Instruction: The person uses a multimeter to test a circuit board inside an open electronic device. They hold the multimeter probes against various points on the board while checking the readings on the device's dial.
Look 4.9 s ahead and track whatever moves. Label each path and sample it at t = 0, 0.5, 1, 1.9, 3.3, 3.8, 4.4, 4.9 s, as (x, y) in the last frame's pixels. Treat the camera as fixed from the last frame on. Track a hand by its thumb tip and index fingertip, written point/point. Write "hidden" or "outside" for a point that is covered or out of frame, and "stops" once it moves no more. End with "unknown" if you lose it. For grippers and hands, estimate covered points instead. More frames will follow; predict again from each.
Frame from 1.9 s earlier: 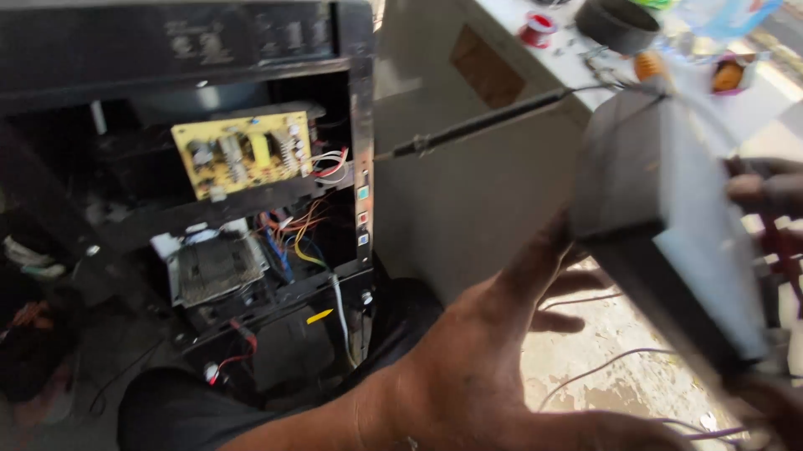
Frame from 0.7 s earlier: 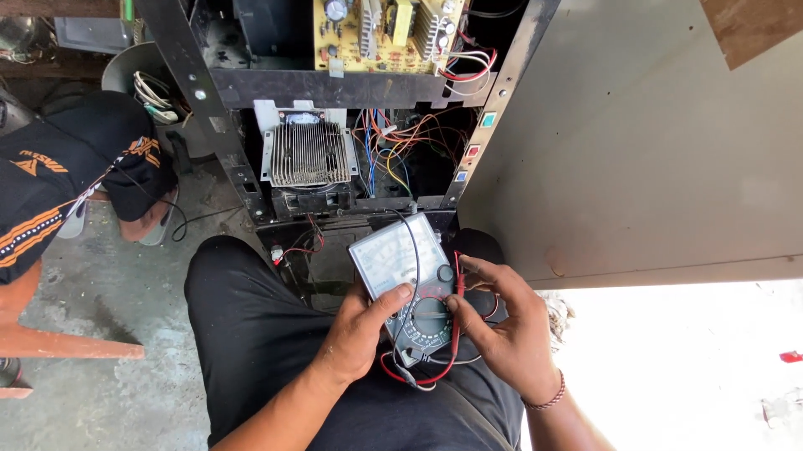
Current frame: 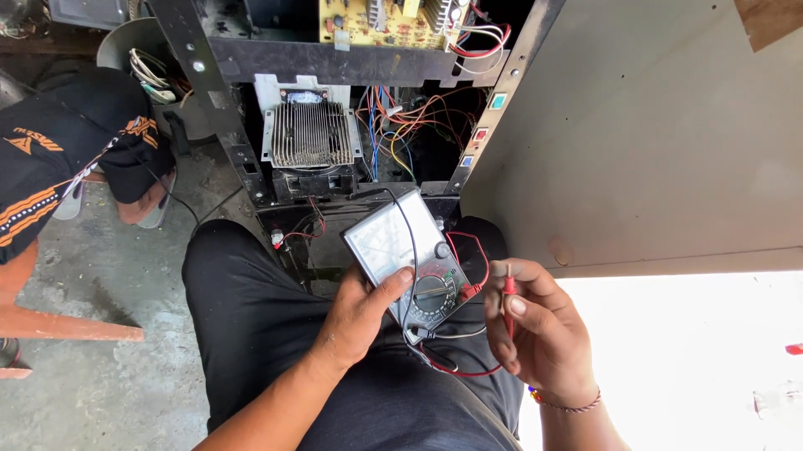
analog multimeter: (409, 264) (421, 276) (408, 265) (413, 213) (415, 180) (409, 176) stops
red test probe: (509, 302) (476, 256) (618, 278) (590, 299) (461, 204) (465, 197) (480, 202) (492, 206)
dark gray test probe: (364, 194) (423, 217) (542, 158) hidden hidden hidden hidden hidden
left hand: (407, 275)/(406, 248) (440, 301)/(435, 267) (404, 275)/(396, 240) (401, 212)/(371, 189) (387, 217)/(375, 188) (389, 219)/(369, 188) (385, 208)/(368, 180) (384, 208)/(367, 185)
right hand: (509, 302)/(490, 271) (436, 271)/(446, 241) (595, 260)/(598, 241) (543, 305)/(533, 296) (434, 195)/(448, 222) (432, 184)/(445, 202) (458, 177)/(454, 200) (468, 198)/(462, 198)

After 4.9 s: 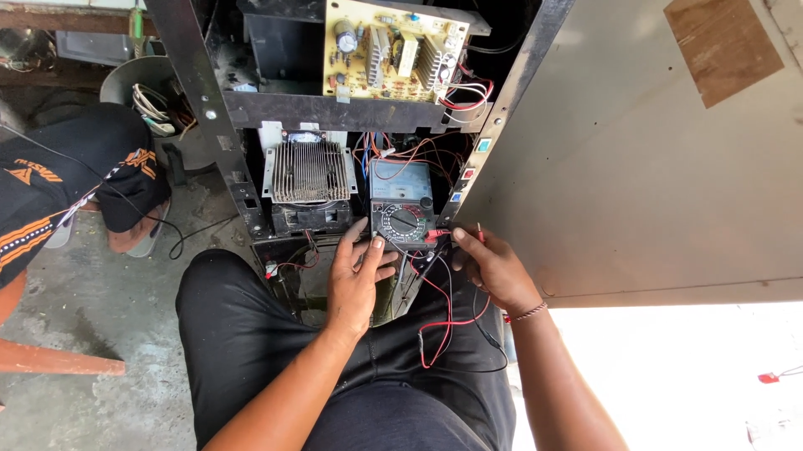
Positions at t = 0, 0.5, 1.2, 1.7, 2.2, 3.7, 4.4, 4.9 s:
analog multimeter: (401, 204) (403, 204) (403, 198) (401, 197) (402, 197) (414, 185) (419, 175) (418, 173)
red test probe: (481, 238) (457, 233) (455, 232) (455, 234) (459, 238) (456, 233) (462, 232) (463, 235)
dark gray test probe: hidden hidden (395, 335) (393, 331) (458, 355) (427, 347) (407, 339) (404, 336)
left hand: (378, 240)/(361, 217) (378, 243)/(364, 220) (375, 243)/(366, 212) (373, 242)/(364, 210) (376, 242)/(363, 212) (382, 237)/(373, 205) (384, 220)/(373, 186) (387, 219)/(378, 191)
right hand: (457, 230)/(451, 230) (434, 230)/(434, 236) (429, 229)/(430, 234) (424, 235)/(431, 233) (423, 235)/(432, 233) (432, 229)/(438, 215) (433, 229)/(446, 211) (434, 232)/(445, 213)

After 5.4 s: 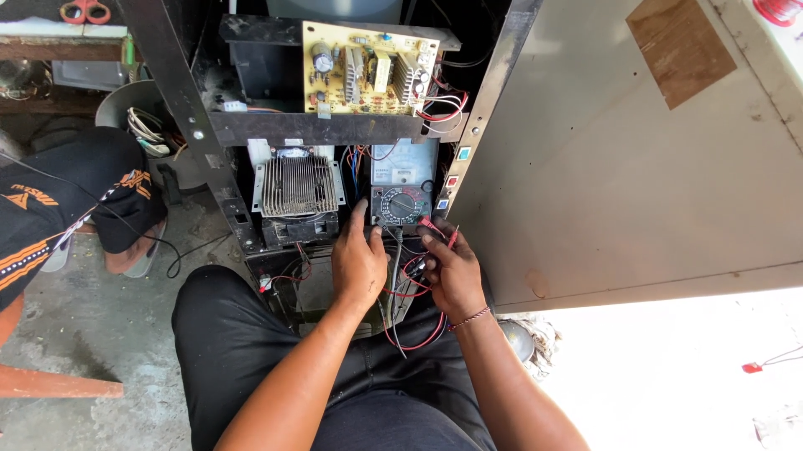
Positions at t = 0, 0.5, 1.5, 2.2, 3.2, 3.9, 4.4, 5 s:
red test probe: (452, 241) (454, 242) (474, 288) (458, 303) (403, 329) (633, 267) (487, 153) (464, 141)
dark gray test probe: (397, 341) (398, 338) hidden (360, 263) (375, 341) (142, 183) (273, 113) (271, 107)
left hand: (372, 231)/(364, 203) (377, 233)/(367, 203) (387, 286)/(385, 256) (347, 301)/(370, 282) (370, 353)/(375, 327) (171, 165)/(166, 134) (287, 116)/(279, 93) (294, 110)/(279, 91)
right hand: (425, 241)/(435, 225) (426, 240)/(435, 225) (449, 284)/(448, 259) (451, 300)/(428, 264) (409, 326)/(390, 321) (599, 275)/(630, 228) (477, 146)/(478, 128) (440, 138)/(451, 121)

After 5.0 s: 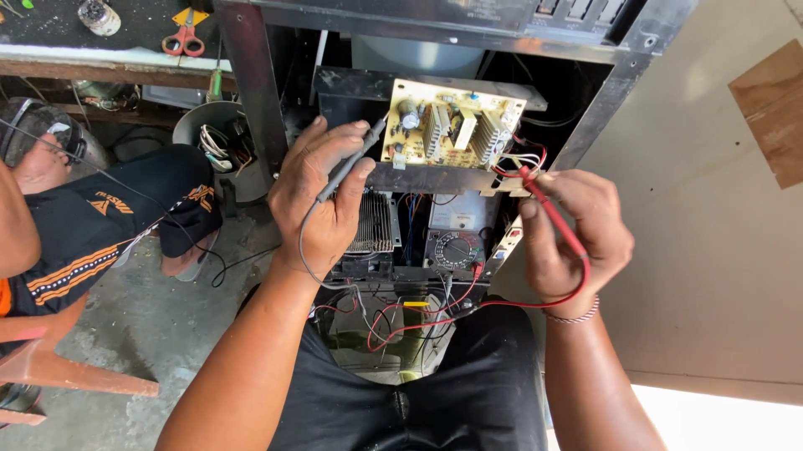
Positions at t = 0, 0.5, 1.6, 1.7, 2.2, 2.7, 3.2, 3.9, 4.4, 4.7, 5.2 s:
red test probe: (547, 207) (564, 148) (512, 204) (530, 203) (560, 145) (571, 132) (557, 139) (549, 150) (535, 161) (528, 169) (525, 171)
dark gray test probe: (353, 159) (342, 118) (365, 185) (364, 181) (361, 145) (383, 155) (387, 144) (385, 147) (387, 146) (387, 147) (381, 146)
left hand: (375, 164)/(363, 144) (354, 120)/(347, 97) (379, 195)/(377, 160) (377, 194)/(375, 157) (377, 165)/(365, 111) (399, 164)/(389, 110) (407, 160)/(399, 104) (418, 169)/(395, 112) (420, 171)/(395, 113) (427, 175)/(394, 112) (430, 180)/(384, 114)
right hand: (521, 202)/(534, 183) (548, 151)/(554, 124) (499, 207)/(504, 188) (517, 206)/(517, 184) (494, 166)/(528, 149) (503, 152)/(531, 148) (497, 154)/(524, 144) (480, 173)/(520, 138) (479, 173)/(521, 138) (479, 173)/(518, 141) (477, 173)/(513, 141)

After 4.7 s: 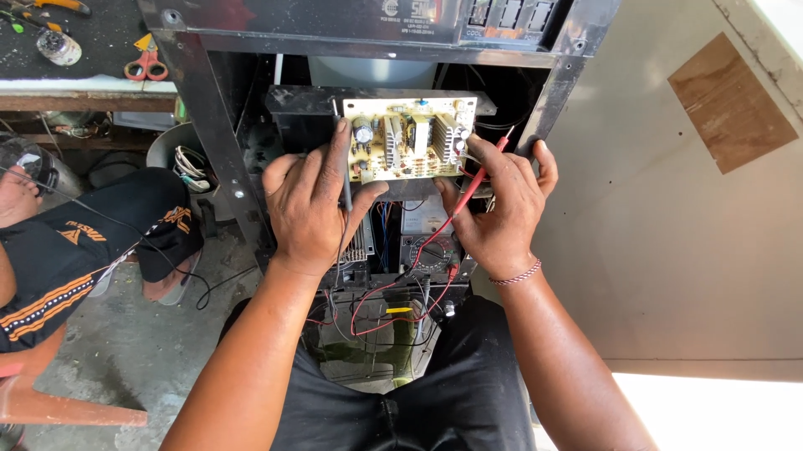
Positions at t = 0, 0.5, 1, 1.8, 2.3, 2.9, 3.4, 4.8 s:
left hand: (386, 185)/(347, 126) (391, 189)/(336, 129) (390, 184)/(333, 129) (392, 185)/(339, 128) (389, 184)/(342, 129) (390, 182)/(343, 131) (389, 184)/(343, 131) (395, 170)/(330, 121)

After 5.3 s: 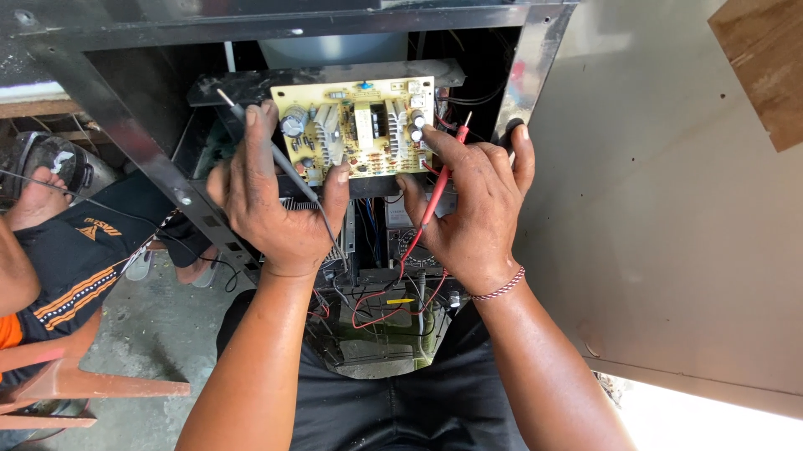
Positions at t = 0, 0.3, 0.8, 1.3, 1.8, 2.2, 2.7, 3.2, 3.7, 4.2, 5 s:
dark gray test probe: (271, 148) (273, 149) (258, 159) (213, 216) (257, 208) (252, 193) (241, 181) stops
left hand: (343, 167)/(251, 116) (342, 168)/(256, 118) (308, 179)/(241, 124) (231, 209)/(211, 170) (278, 199)/(272, 177) (275, 180)/(274, 167) (265, 163)/(266, 161) (270, 159)/(268, 157) (265, 157)/(264, 159) (268, 156)/(266, 156) (280, 160)/(269, 155)

